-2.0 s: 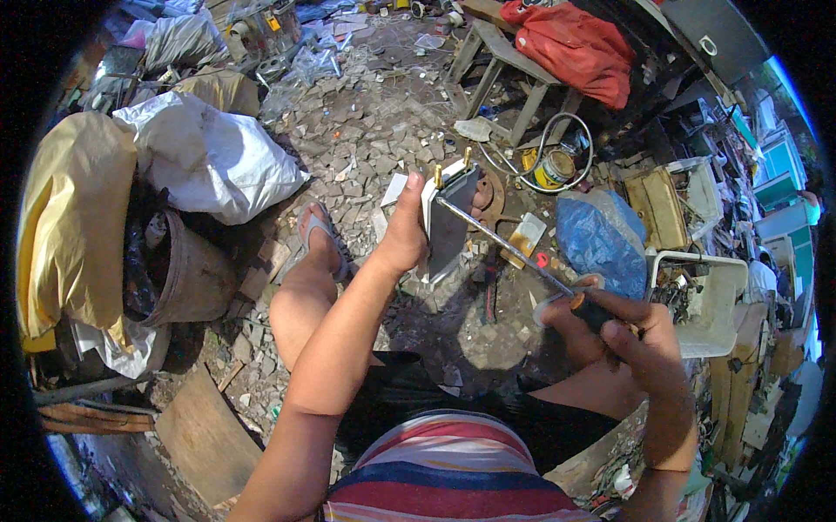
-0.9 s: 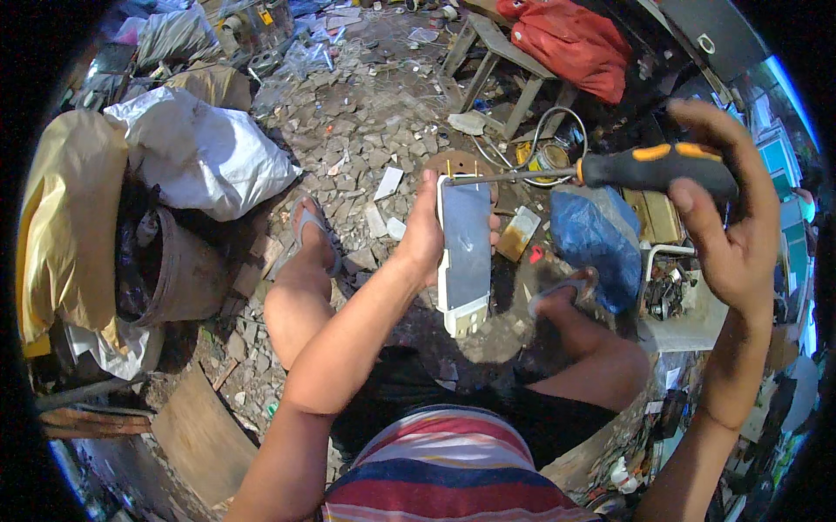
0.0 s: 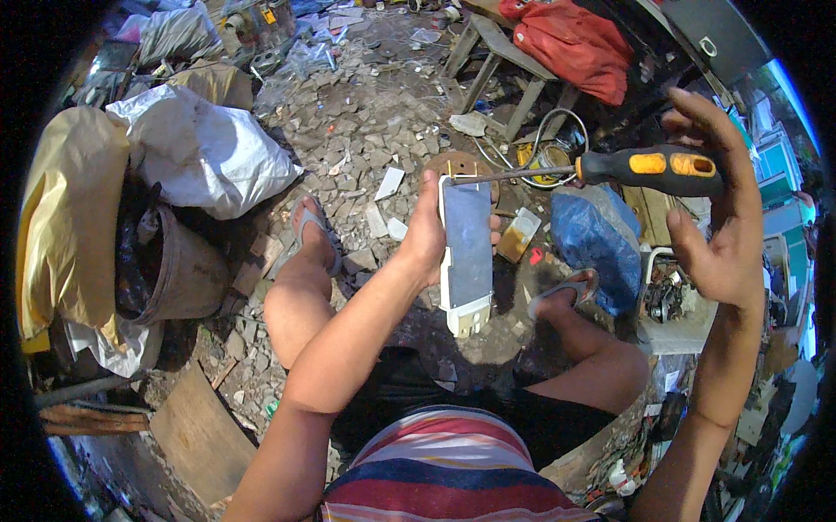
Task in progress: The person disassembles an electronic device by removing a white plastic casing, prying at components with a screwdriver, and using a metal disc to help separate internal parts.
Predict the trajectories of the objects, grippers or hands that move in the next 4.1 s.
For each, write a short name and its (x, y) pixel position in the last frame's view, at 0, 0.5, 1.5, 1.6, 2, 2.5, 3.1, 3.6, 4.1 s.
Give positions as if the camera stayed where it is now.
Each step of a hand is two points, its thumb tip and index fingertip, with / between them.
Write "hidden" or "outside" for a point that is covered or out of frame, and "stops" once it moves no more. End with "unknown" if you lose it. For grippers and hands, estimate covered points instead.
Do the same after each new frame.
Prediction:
black and orange screwdriver: (585, 168) (587, 173) (601, 194) (569, 226) (517, 220) (531, 230) (575, 267) (590, 264) (633, 228)
white plastic casing: (451, 264) (450, 262) (456, 254) (452, 250) (475, 219) (439, 241) (432, 226) (426, 216) (433, 242)
green circuit board with metal plate: (469, 243) (468, 241) (472, 237) (467, 240) (483, 223) (450, 222) (440, 210) (439, 211) (447, 233)
left hand: (424, 170)/(490, 196) (424, 170)/(489, 198) (427, 173)/(481, 197) (438, 184)/(476, 209) (469, 202)/(480, 200) (396, 167)/(465, 179) (372, 157)/(458, 160) (394, 172)/(451, 155) (413, 179)/(465, 186)
right hand: (671, 194)/(671, 92) (666, 192)/(665, 119) (596, 230)/(594, 210) (555, 235)/(545, 227) (487, 216)/(484, 223) (511, 247)/(517, 219) (591, 301)/(587, 263) (608, 298)/(599, 261) (668, 265)/(655, 194)

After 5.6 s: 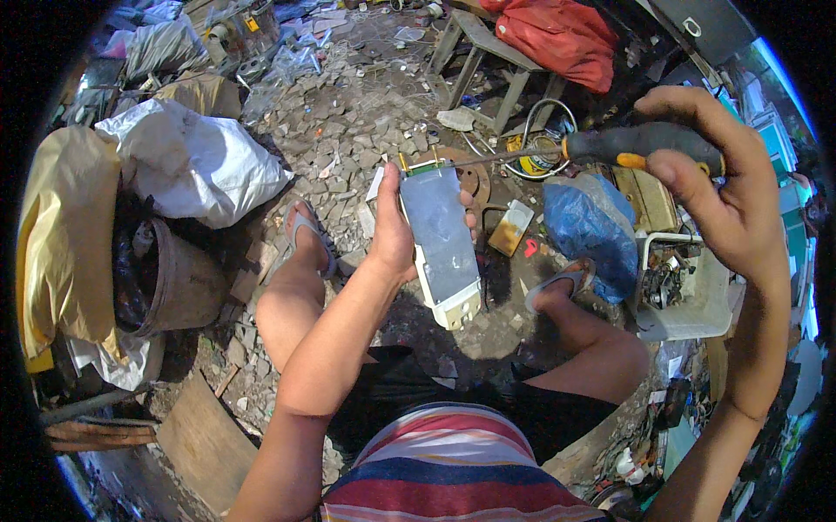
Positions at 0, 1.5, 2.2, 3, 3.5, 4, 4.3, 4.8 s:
black and orange screwdriver: (575, 147) (587, 153) (585, 163) (502, 166) (504, 167) (487, 221) (486, 214) (498, 219)
white plastic casing: (430, 253) (429, 249) (441, 244) (437, 249) (443, 255) (433, 240) (436, 231) (439, 220)
green circuit board with metal plate: (440, 232) (440, 229) (453, 228) (452, 236) (459, 242) (444, 220) (450, 217) (466, 221)
left hand: (382, 161)/(455, 181) (379, 157)/(455, 171) (398, 161)/(467, 173) (415, 169)/(469, 186) (432, 171)/(483, 190) (393, 159)/(463, 176) (415, 173)/(462, 187) (441, 185)/(452, 183)
right hand: (662, 183)/(649, 107) (655, 167)/(650, 75) (580, 194)/(582, 177) (477, 181)/(480, 183) (487, 191)/(493, 188) (449, 246)/(471, 206) (440, 251)/(455, 213) (458, 239)/(469, 204)

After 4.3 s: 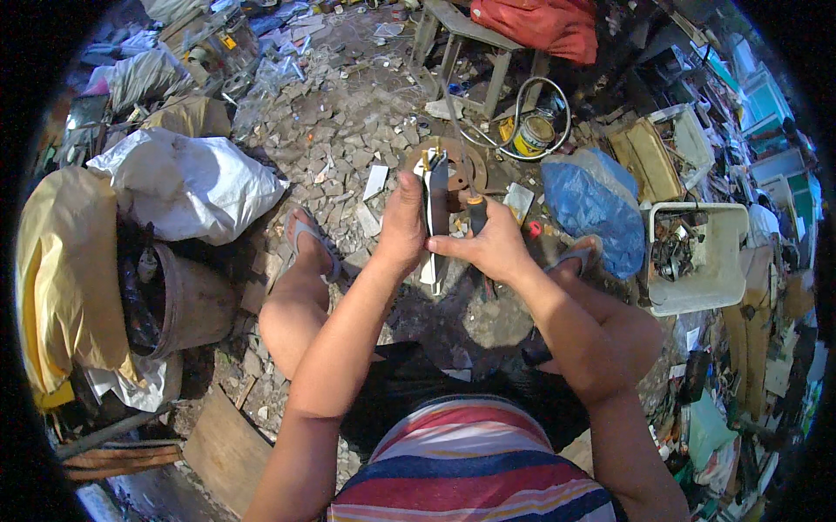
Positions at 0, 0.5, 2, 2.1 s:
black and orange screwdriver: (475, 201) (488, 205) (698, 202) (698, 203)
white plastic casing: (426, 224) (427, 213) (472, 232) (474, 232)
green circuit board with metal plate: (439, 209) (455, 211) (686, 195) (686, 196)
left hand: (395, 169)/(449, 176) (423, 178)/(438, 173) (453, 168)/(470, 179) (456, 169)/(473, 180)
right hand: (432, 244)/(445, 204) (448, 230)/(457, 193) (715, 202)/(678, 169) (716, 203)/(679, 169)

